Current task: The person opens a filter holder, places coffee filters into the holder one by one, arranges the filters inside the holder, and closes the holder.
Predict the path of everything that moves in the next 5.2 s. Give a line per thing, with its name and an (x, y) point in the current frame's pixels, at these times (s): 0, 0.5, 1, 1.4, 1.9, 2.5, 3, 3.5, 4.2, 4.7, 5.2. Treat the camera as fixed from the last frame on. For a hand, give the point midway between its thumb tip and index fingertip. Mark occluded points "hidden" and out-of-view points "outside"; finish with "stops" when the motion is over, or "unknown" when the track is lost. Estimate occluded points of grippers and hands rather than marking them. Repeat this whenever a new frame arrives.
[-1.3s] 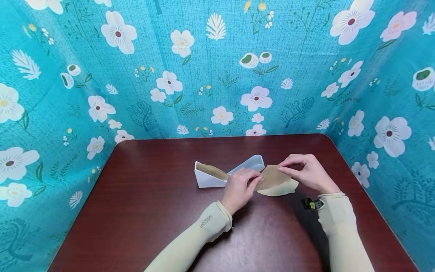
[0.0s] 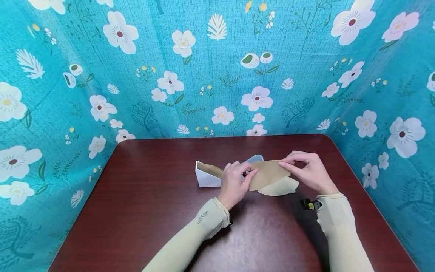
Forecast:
brown paper coffee filter: (268, 174) (266, 174) (266, 173) (266, 172) (265, 171) (265, 170) (264, 169) (261, 170) (259, 170) stops
left hand: (260, 171) (259, 169) (259, 166) (259, 165) (258, 165) (258, 166) (257, 164) (256, 164) (254, 163) (252, 163) (251, 162)
right hand: (283, 165) (282, 168) (280, 168) (279, 169) (276, 167) (275, 170) (275, 172) (274, 172) (273, 171) stops

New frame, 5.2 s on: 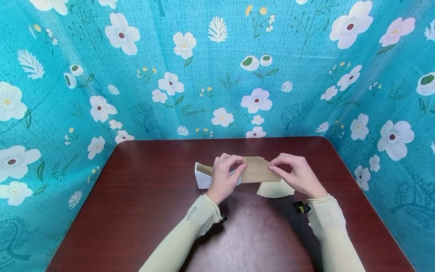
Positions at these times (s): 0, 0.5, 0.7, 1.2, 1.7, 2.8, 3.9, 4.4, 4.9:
brown paper coffee filter: (257, 170) (255, 170) (250, 168) (234, 163) (223, 161) (213, 166) (212, 169) stops
left hand: (250, 163) (248, 163) (244, 161) (232, 154) (220, 148) (208, 153) (208, 158) (206, 161) (206, 162)
right hand: (272, 170) (270, 169) (266, 167) (248, 162) (235, 160) (222, 163) (219, 166) (218, 173) (217, 173)

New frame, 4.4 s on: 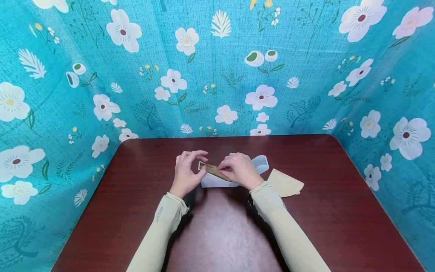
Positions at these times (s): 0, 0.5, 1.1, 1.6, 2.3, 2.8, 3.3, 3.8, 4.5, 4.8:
left hand: (210, 160) (210, 161) (211, 161) (213, 162) (223, 165) (257, 183) (278, 204) (276, 205) (275, 202) (275, 184)
right hand: (221, 172) (221, 172) (221, 171) (221, 171) (244, 156) (287, 150) (294, 168) (290, 177) (293, 175) (297, 172)

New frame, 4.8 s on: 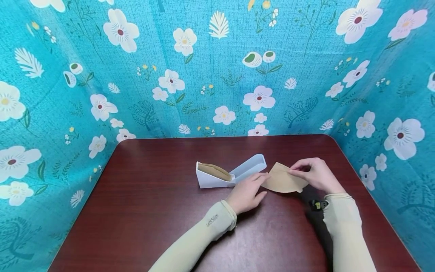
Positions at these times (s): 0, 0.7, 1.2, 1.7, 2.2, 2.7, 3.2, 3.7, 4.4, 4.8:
brown paper coffee filter: (282, 179) (280, 179) (276, 177) (273, 174) (269, 171) (267, 171) (267, 168) (265, 167) (261, 167) (260, 169)
left hand: (273, 185) (273, 180) (269, 175) (265, 172) (260, 166) (257, 165) (255, 164) stops
right hand: (294, 173) (292, 172) (290, 172) (288, 171) (285, 169) (283, 168) (279, 166) (279, 167) (275, 167) (273, 165)

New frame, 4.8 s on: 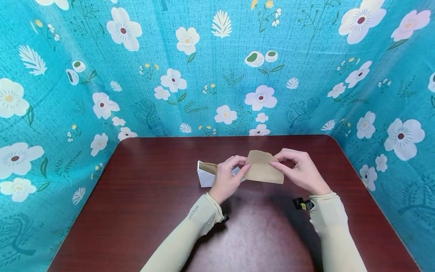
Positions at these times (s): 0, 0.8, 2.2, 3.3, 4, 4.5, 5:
brown paper coffee filter: (262, 168) (254, 166) (215, 166) (212, 168) (212, 168) (216, 170) hidden
left hand: (254, 164) (246, 159) (209, 156) (208, 163) (209, 164) (208, 164) (210, 169)
right hand: (274, 165) (268, 165) (226, 166) (220, 169) (220, 170) (233, 161) (263, 160)

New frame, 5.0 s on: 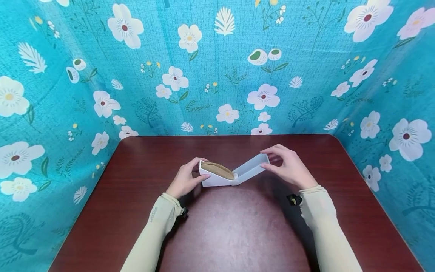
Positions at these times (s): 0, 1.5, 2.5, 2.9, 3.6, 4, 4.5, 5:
right hand: (265, 159) (255, 159) (223, 160) (214, 162) (205, 164) (203, 165) (204, 165) (224, 171)

